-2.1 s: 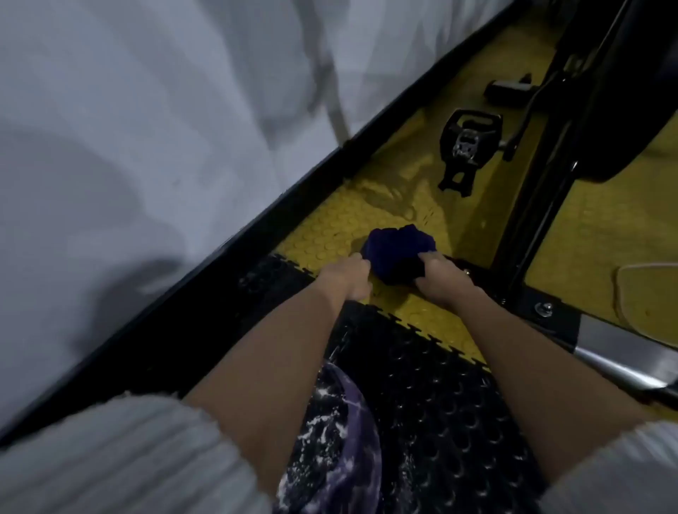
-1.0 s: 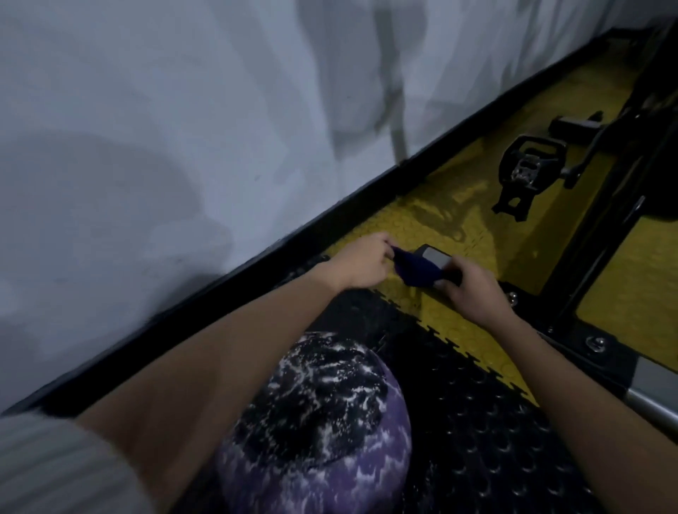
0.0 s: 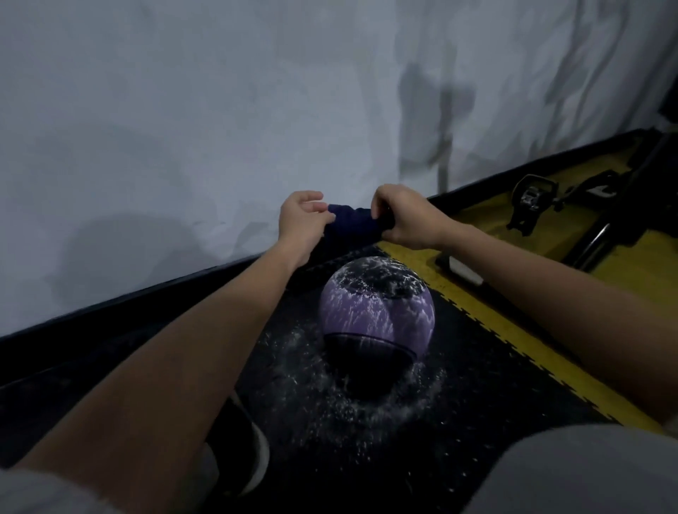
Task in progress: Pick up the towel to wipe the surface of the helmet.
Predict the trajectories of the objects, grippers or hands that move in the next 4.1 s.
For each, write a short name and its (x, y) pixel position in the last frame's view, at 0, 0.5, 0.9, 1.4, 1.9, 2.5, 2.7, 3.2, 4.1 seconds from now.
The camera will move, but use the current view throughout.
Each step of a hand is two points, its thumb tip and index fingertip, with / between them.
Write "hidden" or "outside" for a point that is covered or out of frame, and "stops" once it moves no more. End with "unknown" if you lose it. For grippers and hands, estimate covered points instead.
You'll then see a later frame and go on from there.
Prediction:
dark blue towel: (353, 226) (406, 221) (421, 251) (433, 245) (443, 263) (453, 280) (447, 283) (445, 275) (434, 286)
left hand: (332, 216)/(322, 198) (388, 210)/(384, 182) (398, 240)/(400, 225) (360, 266)/(367, 262) (372, 259)/(378, 258) (379, 286)/(381, 265) (373, 301)/(373, 273) (381, 280)/(373, 256) (382, 290)/(375, 259)
right hand: (386, 234)/(377, 216) (438, 238)/(413, 208) (449, 268)/(443, 247) (441, 274)/(455, 247) (444, 266)/(450, 268) (456, 275)/(455, 273) (449, 280)/(447, 272) (455, 266)/(449, 277) (432, 264)/(434, 273)

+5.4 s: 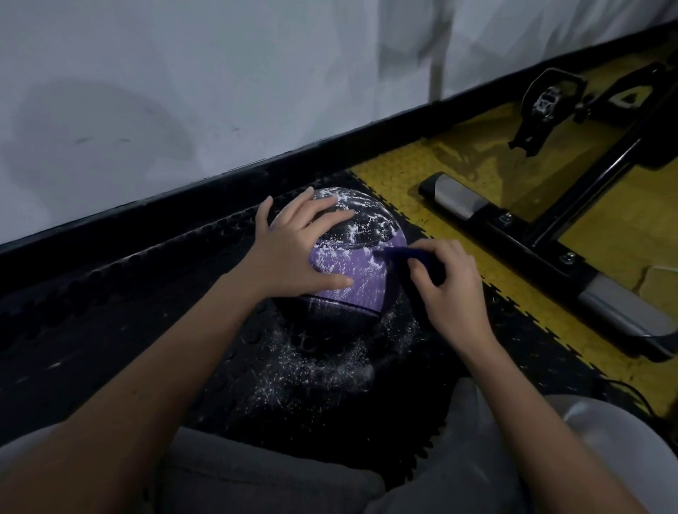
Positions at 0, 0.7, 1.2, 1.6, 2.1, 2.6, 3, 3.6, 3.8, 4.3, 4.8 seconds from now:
dark blue towel: (415, 265) (407, 253) (388, 271) (370, 279) (393, 270) (364, 270) (364, 267) (377, 258) (370, 263) (382, 260) (346, 249)
round purple and black helmet: (338, 261) (327, 265) (318, 267) (316, 265) (316, 267) (316, 267) (316, 266) (317, 266) (316, 266) (317, 261) (313, 258)
left hand: (354, 281)/(355, 206) (340, 296)/(321, 223) (332, 287)/(335, 223) (327, 284)/(330, 219) (330, 290)/(331, 221) (326, 287)/(333, 223) (327, 287)/(332, 223) (329, 288)/(331, 223) (329, 289)/(332, 225) (322, 280)/(324, 218) (317, 271)/(321, 212)
right hand: (410, 259)/(404, 249) (405, 245)/(402, 232) (382, 265)/(377, 252) (366, 276)/(361, 263) (393, 267)/(388, 256) (370, 263)/(364, 250) (371, 268)/(364, 256) (376, 260)/(377, 252) (371, 271)/(375, 263) (392, 267)/(389, 254) (356, 260)/(349, 248)

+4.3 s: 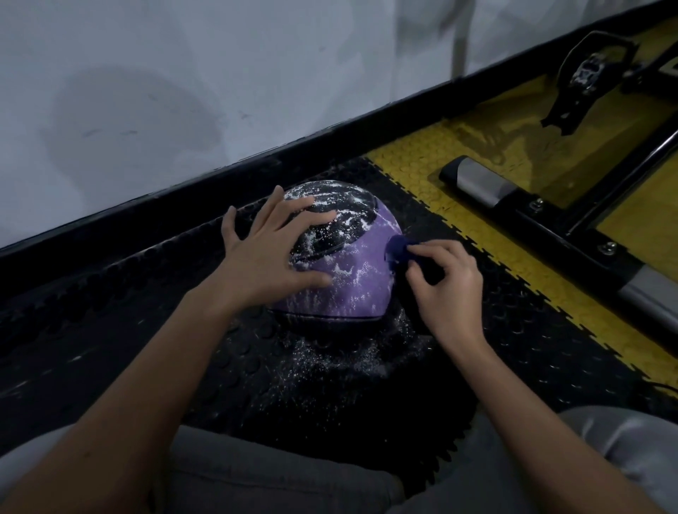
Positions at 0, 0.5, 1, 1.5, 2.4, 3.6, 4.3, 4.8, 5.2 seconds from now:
dark blue towel: (400, 253) (361, 243) (390, 241) (359, 237) (377, 244) (387, 239) (396, 248) (383, 229) (374, 228)
round purple and black helmet: (332, 254) (325, 251) (322, 249) stops
left hand: (336, 276)/(337, 210) (330, 266)/(334, 203) (325, 263)/(333, 211) (328, 273)/(325, 210) stops
right hand: (411, 261)/(408, 247) (372, 254)/(365, 242) (402, 249)/(393, 236) (376, 251)/(363, 236) (389, 259)/(376, 245) (402, 247)/(391, 233) (409, 256)/(395, 241) (398, 239)/(385, 224) (391, 240)/(378, 225)

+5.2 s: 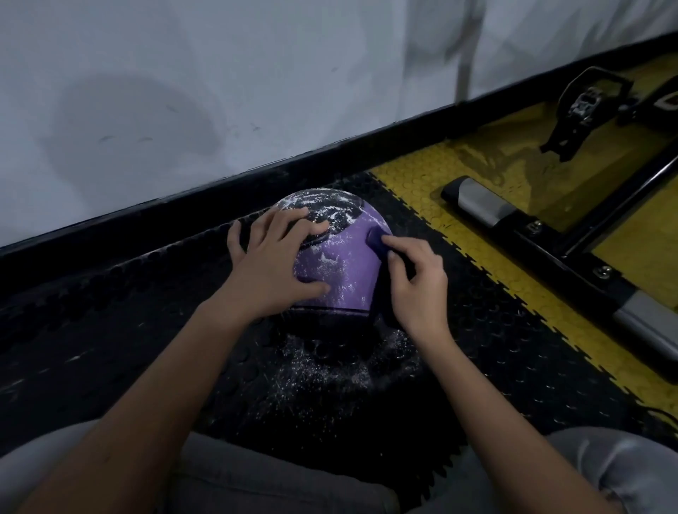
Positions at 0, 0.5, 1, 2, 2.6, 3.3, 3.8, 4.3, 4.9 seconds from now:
dark blue towel: (379, 243) (397, 260) (356, 257) (380, 251) (362, 251) (361, 264) (377, 264) (356, 280) (375, 278)
left hand: (331, 284)/(329, 223) (331, 283)/(330, 221) (329, 281)/(331, 220) (331, 278)/(331, 218) (329, 280)/(329, 220) (327, 276)/(325, 215) (326, 271)/(321, 213) stops
right hand: (395, 254)/(383, 240) (407, 270)/(397, 252) (368, 277)/(357, 256) (390, 266)/(383, 246) (372, 267)/(362, 249) (368, 284)/(359, 262) (383, 281)/(379, 259) (360, 299)/(354, 278) (375, 294)/(372, 275)

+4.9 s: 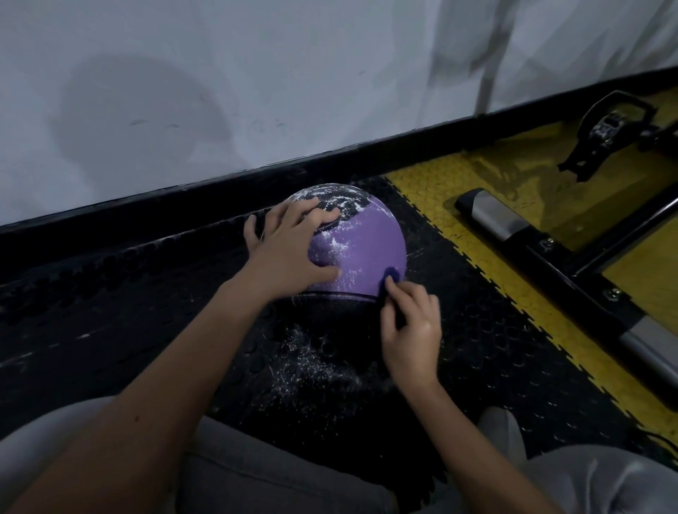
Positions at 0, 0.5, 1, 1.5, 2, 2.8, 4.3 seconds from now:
dark blue towel: (390, 281) (365, 278) (403, 257) (396, 249) (396, 240) (405, 244) (379, 249)
left hand: (340, 267)/(339, 210) (345, 273)/(344, 211) (359, 285)/(354, 195) (362, 288)/(355, 211) stops
right hand: (389, 296)/(387, 278) (376, 288)/(368, 270) (415, 267)/(398, 251) (408, 263)/(398, 247) (407, 249)/(397, 235) (416, 252)/(404, 239) (388, 263)/(377, 249)

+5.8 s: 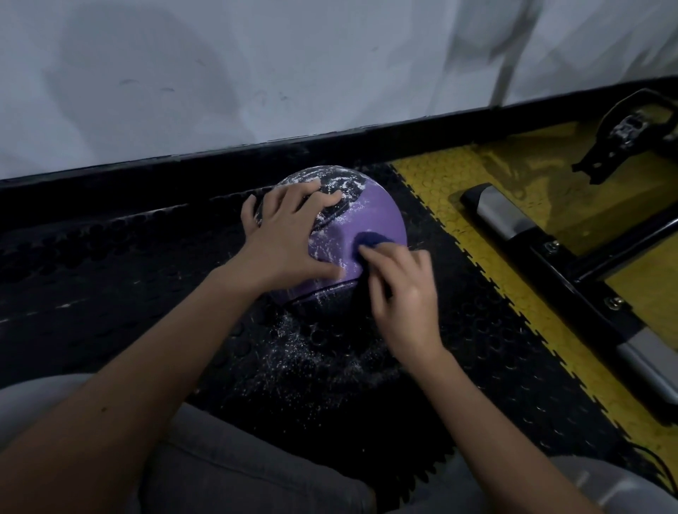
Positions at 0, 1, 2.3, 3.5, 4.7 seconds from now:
dark blue towel: (370, 246) (370, 248) (372, 265) (398, 235) (410, 245)
round purple and black helmet: (333, 242) (332, 240) (332, 239) (337, 243) (358, 256)
left hand: (343, 270)/(342, 190) (345, 265)/(342, 185) (349, 274)/(341, 183) (358, 286)/(355, 193) (384, 275)/(372, 196)
right hand: (374, 263)/(365, 245) (376, 266)/(367, 249) (378, 278)/(371, 262) (404, 243)/(395, 226) (424, 248)/(412, 233)

